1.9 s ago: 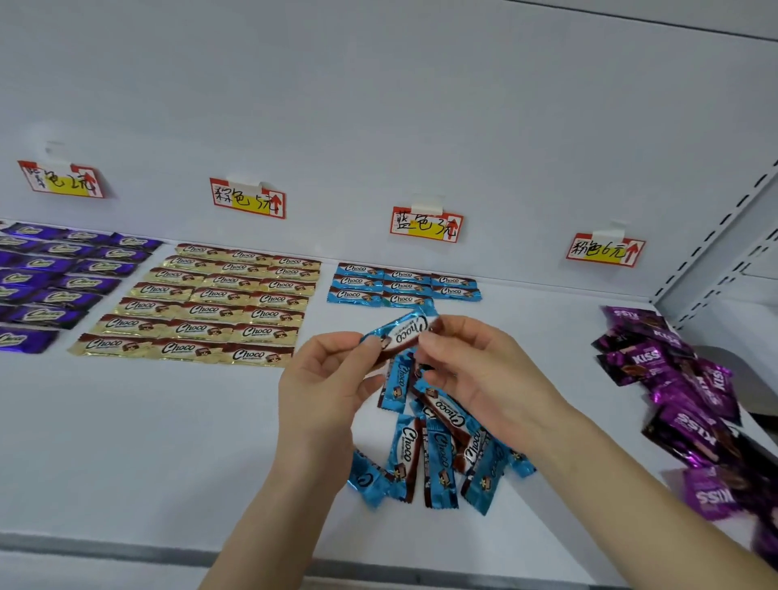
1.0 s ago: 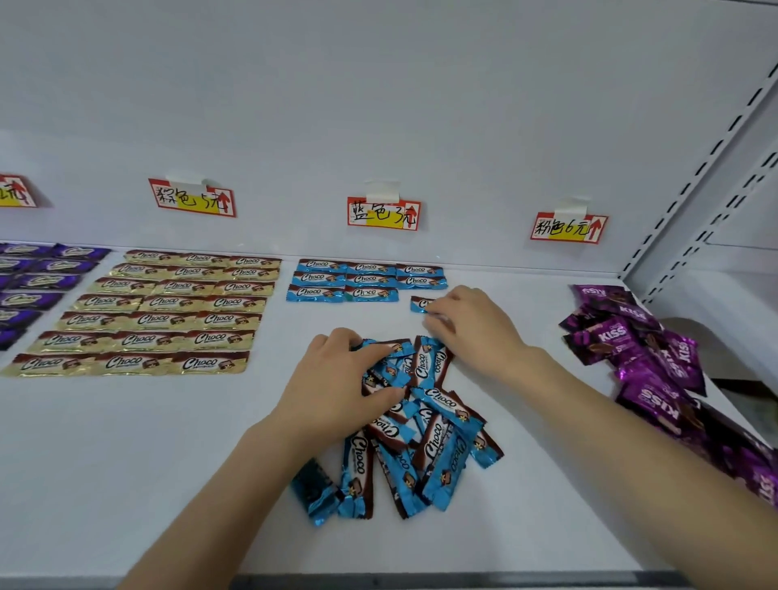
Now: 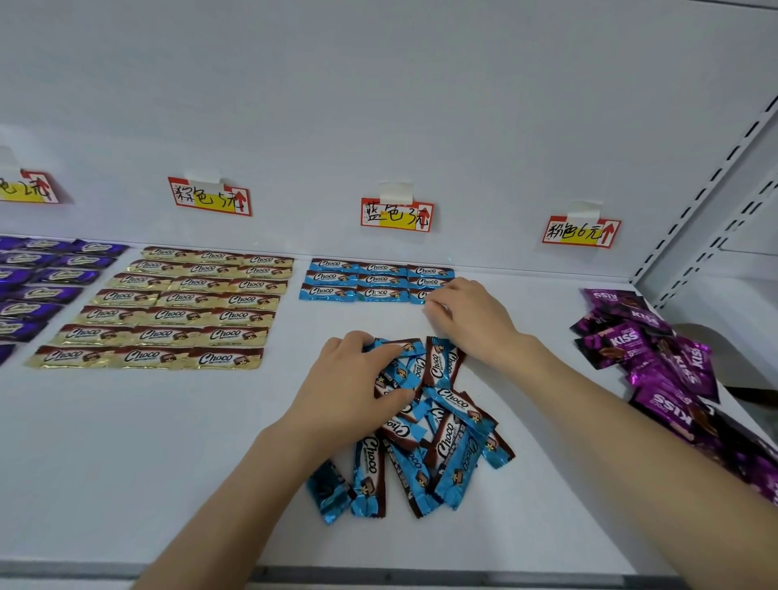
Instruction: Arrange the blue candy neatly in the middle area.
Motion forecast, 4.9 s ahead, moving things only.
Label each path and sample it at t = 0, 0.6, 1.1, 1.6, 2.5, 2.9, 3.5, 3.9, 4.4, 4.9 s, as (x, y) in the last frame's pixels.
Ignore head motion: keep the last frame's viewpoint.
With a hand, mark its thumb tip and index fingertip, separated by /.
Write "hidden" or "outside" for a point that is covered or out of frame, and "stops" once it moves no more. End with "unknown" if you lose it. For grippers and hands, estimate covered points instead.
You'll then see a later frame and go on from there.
bunch of blue Choco candy bars: hidden hidden hidden hidden (404, 401) (389, 388) (447, 359) (448, 369) (402, 401) (380, 424)
pile of blue Choco candy bars: (413, 426) (410, 421) (420, 411) (422, 414) (414, 365) (387, 404) stops
left hand: (418, 381)/(407, 328) (424, 447)/(332, 442) (448, 419)/(384, 384) (484, 479)/(371, 420) (401, 404)/(388, 380) (389, 395)/(383, 387) (422, 496)/(352, 386) (403, 452)/(362, 443) (369, 380)/(410, 373) (385, 400)/(402, 380)
right hand: (429, 295)/(426, 302) (439, 405)/(466, 402) (456, 404)/(466, 394) (485, 418)/(492, 411) (490, 407)/(492, 401) (426, 375)/(414, 372) (443, 341)/(449, 329) (445, 350)/(451, 338) (412, 376)/(426, 338) (425, 335)/(403, 339)

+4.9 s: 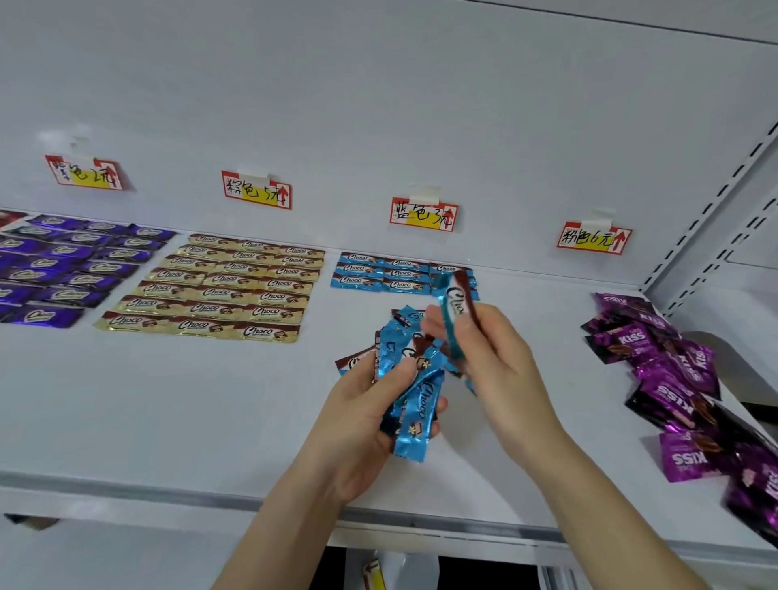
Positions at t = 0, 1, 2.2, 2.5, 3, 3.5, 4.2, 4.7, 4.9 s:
blue Choco candy bar: (457, 314) (372, 323) (342, 306) (344, 297) (344, 295) (346, 295) (352, 291) stops
blue Choco candy bar: hidden hidden hidden hidden hidden (301, 332) (416, 311) (410, 314) (399, 303)
bunch of blue Choco candy bars: (411, 387) (300, 343) (259, 335) (264, 336) (264, 337) (275, 338) (297, 327) stops
left hand: (418, 363)/(430, 353) (321, 327)/(320, 310) (283, 318)/(272, 306) (285, 319)/(281, 304) (275, 321)/(280, 308) (291, 330)/(285, 309) (319, 316)/(305, 300) (322, 316)/(312, 301) (321, 316)/(313, 303)
right hand: (455, 309)/(437, 311) (378, 324)/(375, 312) (342, 313)/(339, 300) (342, 303)/(344, 292) (341, 301)/(345, 296) (344, 289)/(342, 281) (428, 294)/(438, 294) (413, 310)/(406, 306) (405, 297)/(400, 295)

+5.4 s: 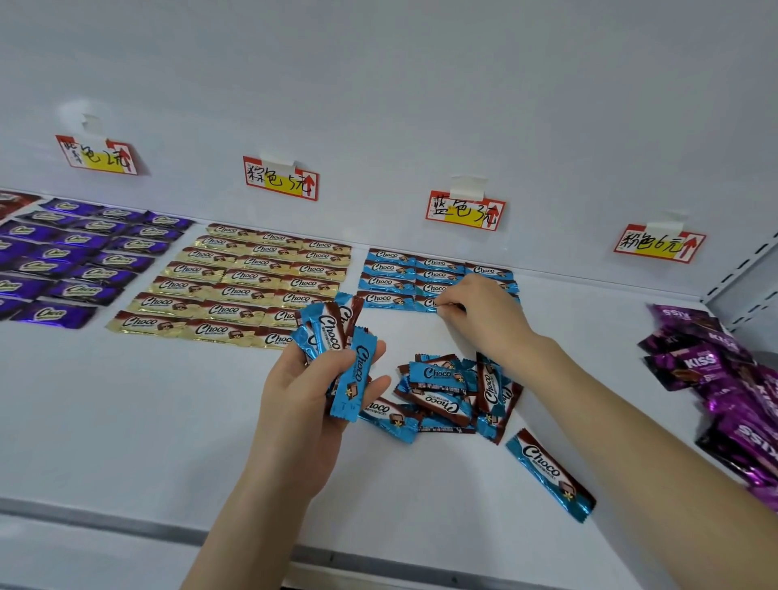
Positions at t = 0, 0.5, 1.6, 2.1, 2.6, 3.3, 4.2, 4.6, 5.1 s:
blue Choco candy bar: (354, 373) (387, 363) (475, 337) (510, 335) (498, 318) (492, 311) hidden hidden hidden
blue Choco candy bar: hidden hidden hidden hidden (422, 376) (413, 369) (452, 285) (378, 325) (371, 320)
blue Choco candy bar: hidden hidden hidden hidden hidden (371, 356) (320, 375) (276, 384) (276, 387)
bunch of blue Choco candy bars: (333, 346) (354, 340) (414, 342) (403, 349) (401, 357) (389, 359) (337, 371) (291, 379) (293, 381)
left hand: (354, 348)/(346, 324) (384, 345)/(378, 313) (443, 350)/(433, 323) (447, 374)/(423, 334) (430, 364)/(422, 336) (415, 373)/(409, 340) (368, 365)/(362, 342) (293, 373)/(300, 346) (297, 373)/(301, 350)
right hand: (439, 295)/(431, 297) (389, 311)/(389, 318) (466, 355)/(468, 356) (527, 320)/(517, 313) (507, 322)/(498, 319) (495, 317)/(489, 310) (449, 281)/(444, 284) (373, 313)/(372, 307) (371, 330)/(373, 327)

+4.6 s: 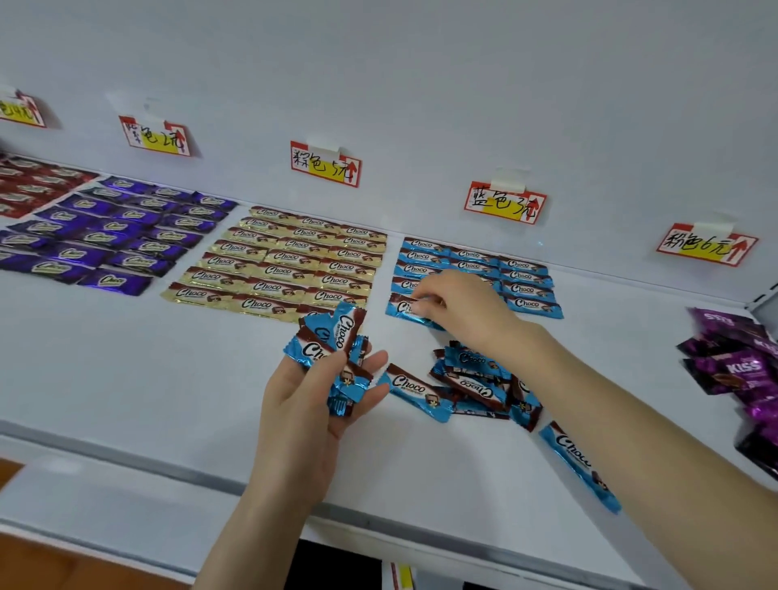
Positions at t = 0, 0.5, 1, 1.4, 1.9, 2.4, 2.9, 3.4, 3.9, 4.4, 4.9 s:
blue Choco candy bar: (321, 356) (322, 359) (322, 358) (322, 358) (336, 354) (456, 350) (509, 289) (466, 315) (463, 310) (472, 312) (472, 312)
blue Choco candy bar: hidden hidden hidden hidden hidden hidden hidden hidden hidden (391, 344) (529, 358)
bunch of blue Choco candy bars: (334, 353) (336, 355) (336, 356) (337, 355) (347, 355) (425, 348) (404, 342) (381, 349) (380, 350) (389, 351) (475, 383)
left hand: (337, 347)/(343, 323) (340, 348)/(344, 327) (341, 346)/(341, 326) (340, 346)/(340, 328) (357, 346)/(357, 327) (471, 357)/(450, 322) (422, 328)/(419, 317) (386, 344)/(386, 322) (386, 345)/(383, 320) (388, 346)/(389, 319) (497, 370)/(502, 359)
right hand: (409, 298)/(408, 293) (408, 314)/(408, 312) (407, 309)/(407, 308) (409, 308)/(409, 307) (432, 278)/(422, 282) (452, 315)/(461, 307) (509, 273)/(503, 261) (472, 305)/(467, 309) (465, 315)/(459, 313) (476, 299)/(464, 298) (477, 326)/(479, 330)

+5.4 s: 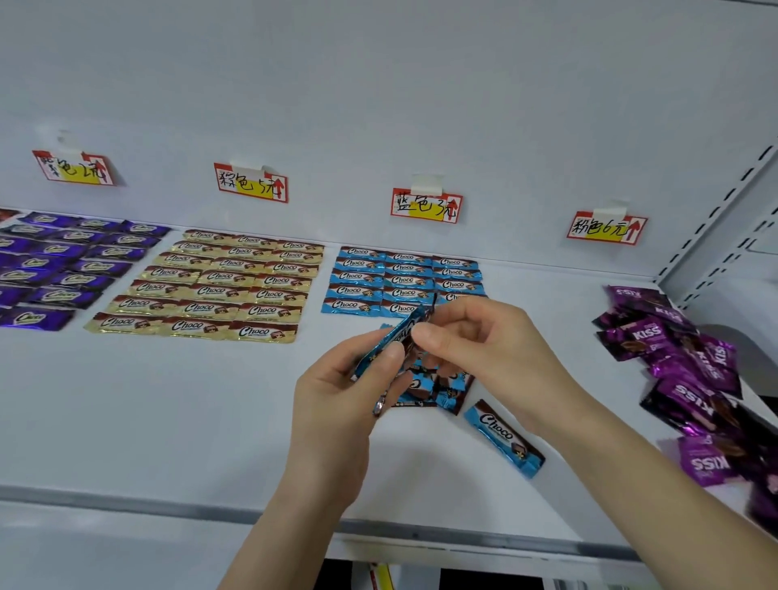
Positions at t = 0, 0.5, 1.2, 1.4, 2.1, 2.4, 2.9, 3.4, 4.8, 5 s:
blue Choco candy bar: (401, 335) (474, 312) (458, 314) (456, 313) (456, 314) (461, 317) stops
blue Choco candy bar: hidden (372, 341) (356, 346) (354, 345) (354, 346) (370, 344) (374, 336) (348, 290) (335, 324) (341, 325)
blue Choco candy bar: hidden (380, 380) (363, 382) (361, 384) (357, 384) (369, 392) (355, 399) (283, 393) (283, 394) (293, 366)
left hand: (398, 349)/(406, 324) (381, 343)/(381, 329) (361, 349)/(362, 335) (359, 350)/(360, 336) (353, 349)/(358, 341) (363, 356)/(373, 337) (348, 349)/(374, 346) (272, 363)/(282, 344) (271, 362)/(276, 340) (282, 337)/(277, 317)
right hand: (409, 325)/(414, 320) (480, 296)/(457, 286) (458, 319)/(457, 313) (459, 321)/(455, 313) (462, 321)/(457, 311) (449, 302)/(437, 309) (375, 338)/(354, 337) (347, 286)/(339, 273) (336, 314)/(332, 305) (364, 282)/(354, 299)

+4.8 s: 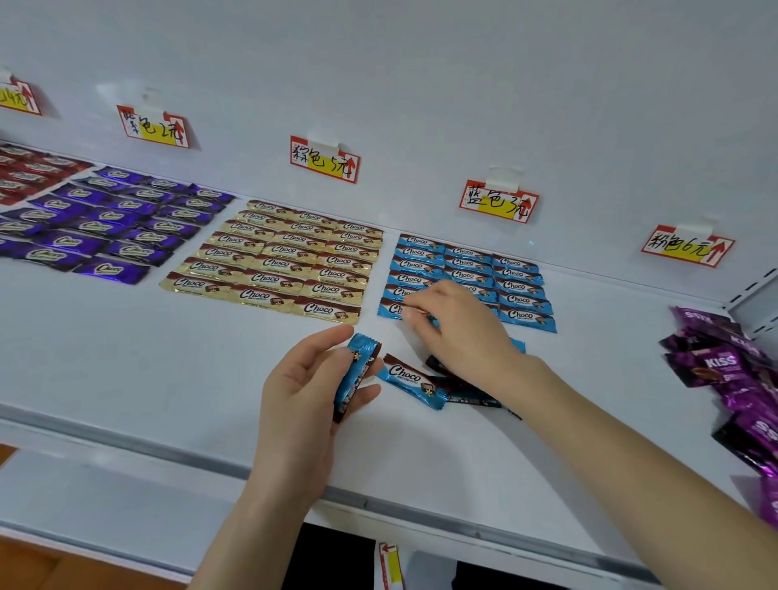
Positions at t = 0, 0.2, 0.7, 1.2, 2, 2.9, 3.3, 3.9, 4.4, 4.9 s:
blue Choco candy bar: (355, 375) (374, 349) (470, 326) (510, 325) (586, 296) (474, 330) (464, 324) (467, 324) (477, 330) (477, 330)
blue Choco candy bar: (572, 450) (572, 450) (572, 450) (572, 450) (558, 441) hidden hidden hidden hidden hidden
blue Choco candy bar: (411, 382) (411, 382) (411, 382) (411, 382) (387, 377) hidden hidden hidden hidden hidden
pile of blue Choco candy bars: (468, 387) (468, 387) (468, 387) (468, 387) (472, 373) (414, 394) (416, 400) (427, 403) (418, 409) (427, 409)
left hand: (344, 342)/(354, 321) (364, 319)/(363, 298) (450, 289)/(473, 308) (468, 332)/(469, 322) (573, 428)/(533, 369) (495, 433)/(428, 332) (475, 425)/(438, 356) (489, 446)/(439, 354) (451, 416)/(393, 348) (444, 401)/(433, 363)
right hand: (403, 301)/(396, 291) (447, 273)/(435, 289) (478, 341)/(480, 344) (513, 344)/(508, 340) (592, 295)/(590, 300) (476, 339)/(466, 329) (464, 338)/(455, 326) (481, 333)/(468, 321) (433, 410)/(430, 385) (447, 407)/(464, 403)

